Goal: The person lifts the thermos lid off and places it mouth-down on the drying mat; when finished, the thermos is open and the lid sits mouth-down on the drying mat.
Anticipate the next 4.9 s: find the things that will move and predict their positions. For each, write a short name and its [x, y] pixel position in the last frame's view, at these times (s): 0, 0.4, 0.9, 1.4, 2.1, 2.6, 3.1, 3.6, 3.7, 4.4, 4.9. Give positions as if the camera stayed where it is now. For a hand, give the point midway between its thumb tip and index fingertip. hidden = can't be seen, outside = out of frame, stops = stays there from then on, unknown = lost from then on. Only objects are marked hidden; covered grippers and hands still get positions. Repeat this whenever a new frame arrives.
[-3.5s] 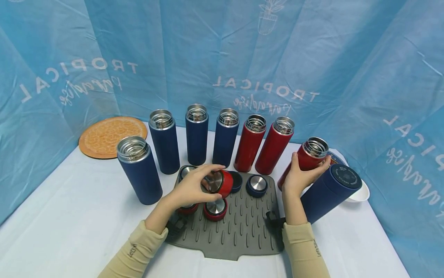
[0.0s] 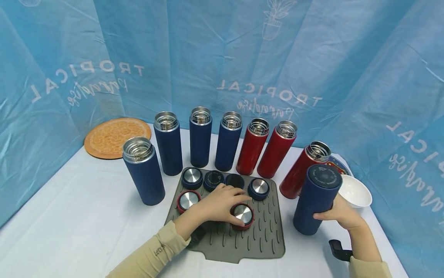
navy blue thermos body: [314, 205] [288, 203] [273, 205] [271, 204] [272, 198] [272, 197] [274, 198] [273, 197] [273, 196] stops
navy blue thermos lid: [324, 179] [250, 191] [229, 197] [226, 198] [228, 191] [226, 190] [228, 192] [225, 193] [225, 192] [226, 190] [227, 189]
left hand: [243, 211] [235, 190] [226, 198] [223, 198] [224, 188] [223, 185] [223, 196] [222, 191] stops
right hand: [302, 197] [266, 200] [246, 201] [243, 201] [245, 195] [245, 194] [246, 195] [244, 195] [244, 195] [246, 192] [247, 192]

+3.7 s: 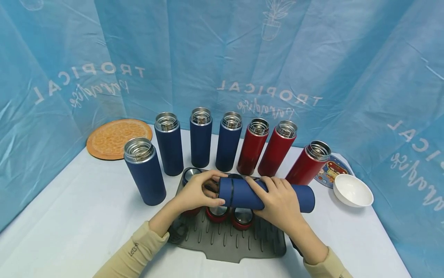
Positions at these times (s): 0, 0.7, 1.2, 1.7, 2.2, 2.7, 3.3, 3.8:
navy blue thermos body: [273, 195] [274, 195] [275, 194] [274, 192] [273, 195] [275, 197] [278, 199] [308, 193]
navy blue thermos lid: [225, 192] [226, 189] [228, 188] [224, 188] [225, 189] [228, 191] [227, 191] [214, 185]
left hand: [222, 188] [225, 188] [223, 189] [219, 182] [221, 194] [225, 191] [225, 186] [213, 180]
right hand: [244, 194] [246, 192] [247, 192] [245, 191] [246, 192] [249, 194] [255, 197] [299, 185]

